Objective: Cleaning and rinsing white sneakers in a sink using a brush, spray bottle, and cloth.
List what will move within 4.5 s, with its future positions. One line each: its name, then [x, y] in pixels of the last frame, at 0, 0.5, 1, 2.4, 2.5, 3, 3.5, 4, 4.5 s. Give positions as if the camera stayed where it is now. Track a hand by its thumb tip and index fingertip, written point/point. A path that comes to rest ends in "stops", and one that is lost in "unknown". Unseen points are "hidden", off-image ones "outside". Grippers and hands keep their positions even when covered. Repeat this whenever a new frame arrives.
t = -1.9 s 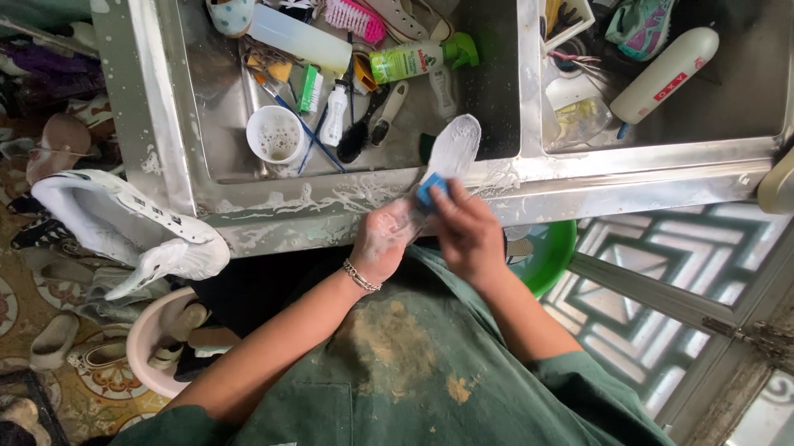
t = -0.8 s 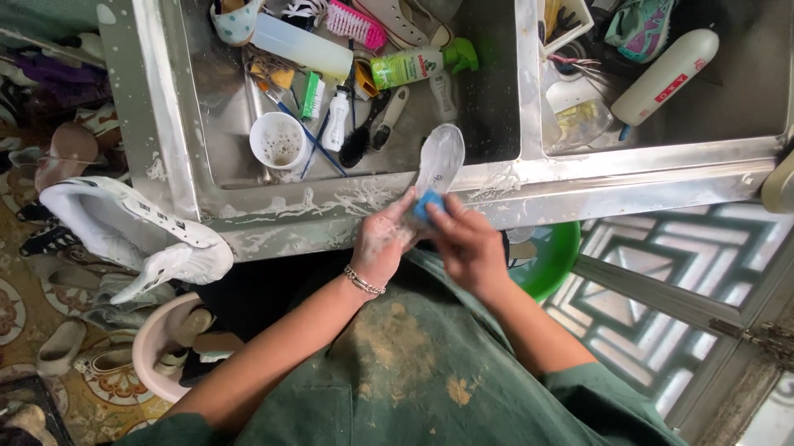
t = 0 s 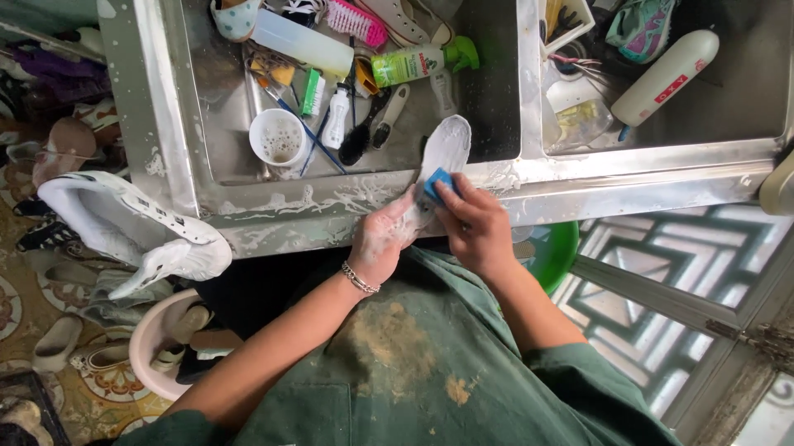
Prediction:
white shoe insole: [438, 170] [440, 172] [443, 170] [359, 196] [361, 198] [417, 184] [429, 183] stops
small blue scrub brush: [439, 186] [429, 182] [432, 178] hidden hidden [435, 113] stops
cream-handled shoe brush: [390, 115] [390, 115] [390, 115] [393, 139] [393, 144] [453, 138] [488, 169] stops
left hand: [412, 218]/[420, 187] [410, 215]/[424, 212] [409, 220]/[414, 230] [352, 219]/[355, 204] [353, 222]/[356, 207] [411, 205]/[409, 203] [432, 202]/[441, 204] [427, 199]/[441, 201] [426, 200]/[442, 202]
right hand: [439, 208]/[436, 185] [433, 207]/[426, 183] [434, 200]/[428, 177] [398, 126]/[399, 122] [395, 134]/[396, 131] [459, 156]/[459, 137] [490, 176]/[494, 172] [492, 178]/[499, 172] [491, 169]/[499, 165]

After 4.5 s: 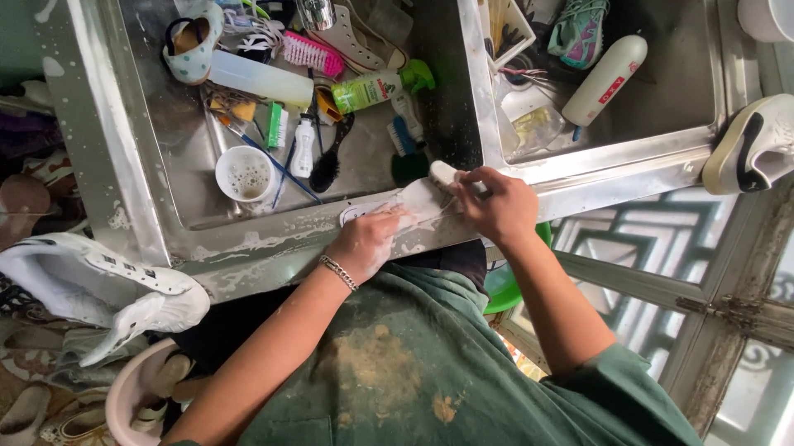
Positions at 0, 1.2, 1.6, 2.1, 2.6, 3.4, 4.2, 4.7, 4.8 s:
cream-handled shoe brush: [455, 181] [440, 198] [420, 198] [445, 192] [423, 213] [421, 214] [412, 213] [433, 190] [420, 201]
left hand: [400, 222]/[416, 223] [393, 222]/[412, 223] [396, 230]/[406, 232] [393, 228]/[407, 225] [378, 229]/[389, 226] stops
right hand: [458, 186]/[465, 181] [443, 205]/[445, 192] [423, 209]/[427, 199] [451, 199]/[453, 187] [422, 217]/[425, 208] [431, 220]/[432, 210] [418, 223]/[423, 213] [436, 198]/[439, 191] [422, 216]/[427, 203]

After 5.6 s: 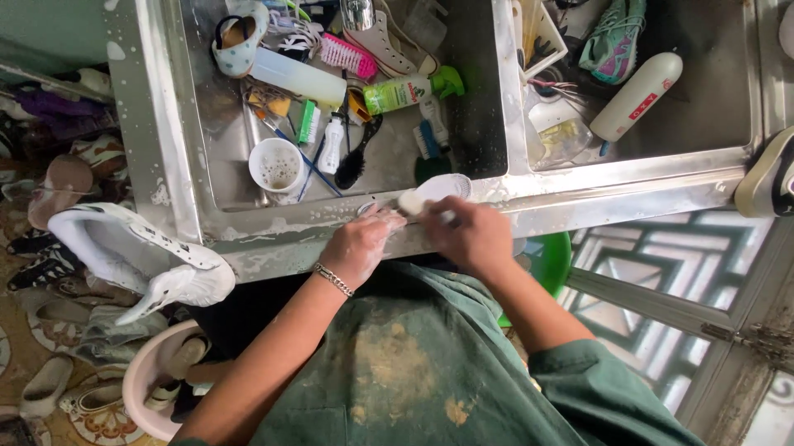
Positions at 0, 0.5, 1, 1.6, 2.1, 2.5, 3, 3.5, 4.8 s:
white shoe insole: [419, 201] [416, 202] [412, 203] [398, 189] [278, 185] [280, 189] [276, 193] [249, 178] [379, 129]
cream-handled shoe brush: [426, 208] [422, 218] [495, 149] [461, 145] [457, 159] [454, 170] stops
thin blue paintbrush: [346, 125] [346, 125] [346, 125] hidden hidden hidden [350, 102] [345, 102] outside
left hand: [393, 226]/[405, 225] [391, 226]/[402, 223] [390, 214]/[392, 169] [370, 225]/[361, 215] [266, 227]/[260, 226] [264, 227]/[260, 227] [271, 220]/[264, 218] [267, 223]/[266, 211] [302, 211]/[307, 205]
right hand: [426, 217]/[431, 207] [425, 226]/[431, 218] [490, 167]/[501, 151] [452, 147]/[451, 126] [375, 149]/[373, 145] [337, 139]/[346, 134] [329, 130]/[346, 121] [349, 123]/[361, 90] outside

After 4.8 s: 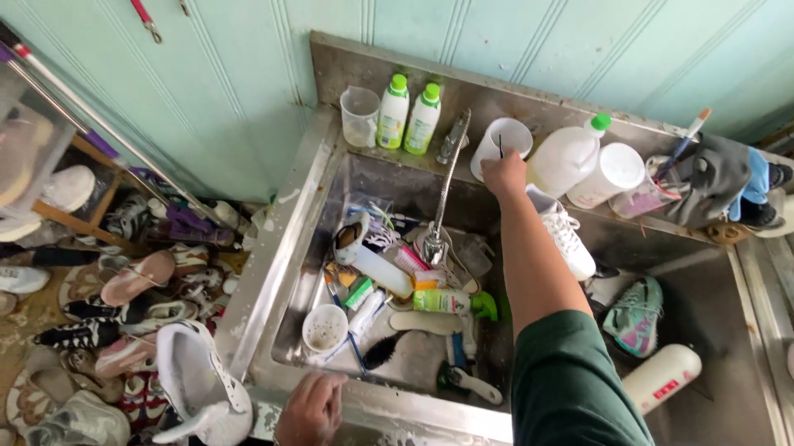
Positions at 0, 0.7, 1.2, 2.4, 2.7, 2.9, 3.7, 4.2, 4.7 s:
thin blue paintbrush: [501, 149] [501, 398] outside [467, 429] [471, 403] [489, 372] hidden hidden [410, 352]
white plastic tub of cleaning solution: [500, 149] [477, 345] [400, 439] [389, 413] [384, 388] [370, 367] [374, 356] [450, 332] [499, 184]
bunch of white shoelaces: hidden hidden [383, 414] [380, 410] [405, 375] [434, 335] hidden hidden [388, 318]
left hand: [339, 382]/[344, 378] [383, 424]/[371, 374] outside/[385, 392] outside/[376, 394] [381, 424]/[372, 371] [377, 405]/[345, 350] [393, 396]/[353, 338] [437, 377]/[417, 316] [347, 387]/[343, 377]
right hand: [490, 160]/[503, 149] [489, 393]/[488, 384] outside [520, 407]/[503, 422] [535, 389]/[516, 401] [557, 377]/[536, 383] [440, 362]/[433, 343] [429, 362]/[470, 314] [476, 186]/[529, 186]

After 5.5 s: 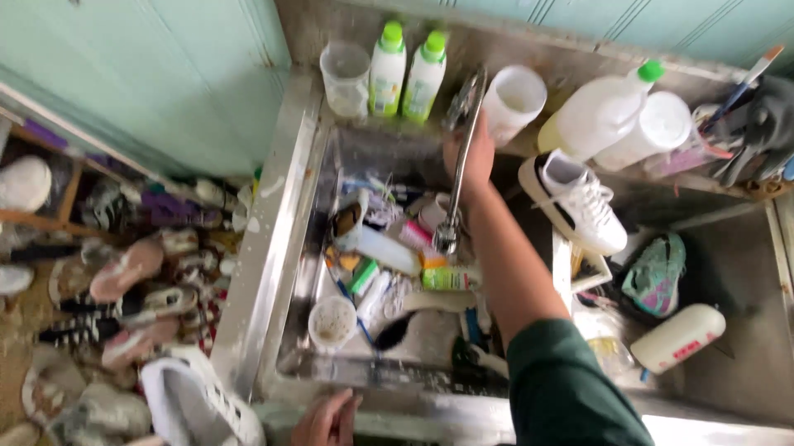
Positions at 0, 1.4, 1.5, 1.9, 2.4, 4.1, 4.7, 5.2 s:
right hand: [457, 136]/[472, 104] [441, 235]/[427, 218] [441, 234]/[428, 218] [460, 233]/[428, 224] [413, 301]/[401, 290] unknown

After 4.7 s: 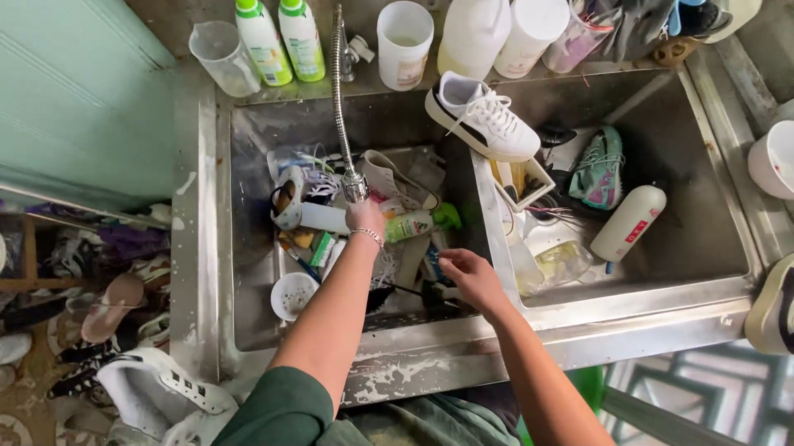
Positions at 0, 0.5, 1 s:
left hand: [369, 197]/[374, 211] [324, 189]/[340, 186] [313, 216]/[329, 247]
right hand: [441, 257]/[444, 253] [539, 418]/[563, 418] outside

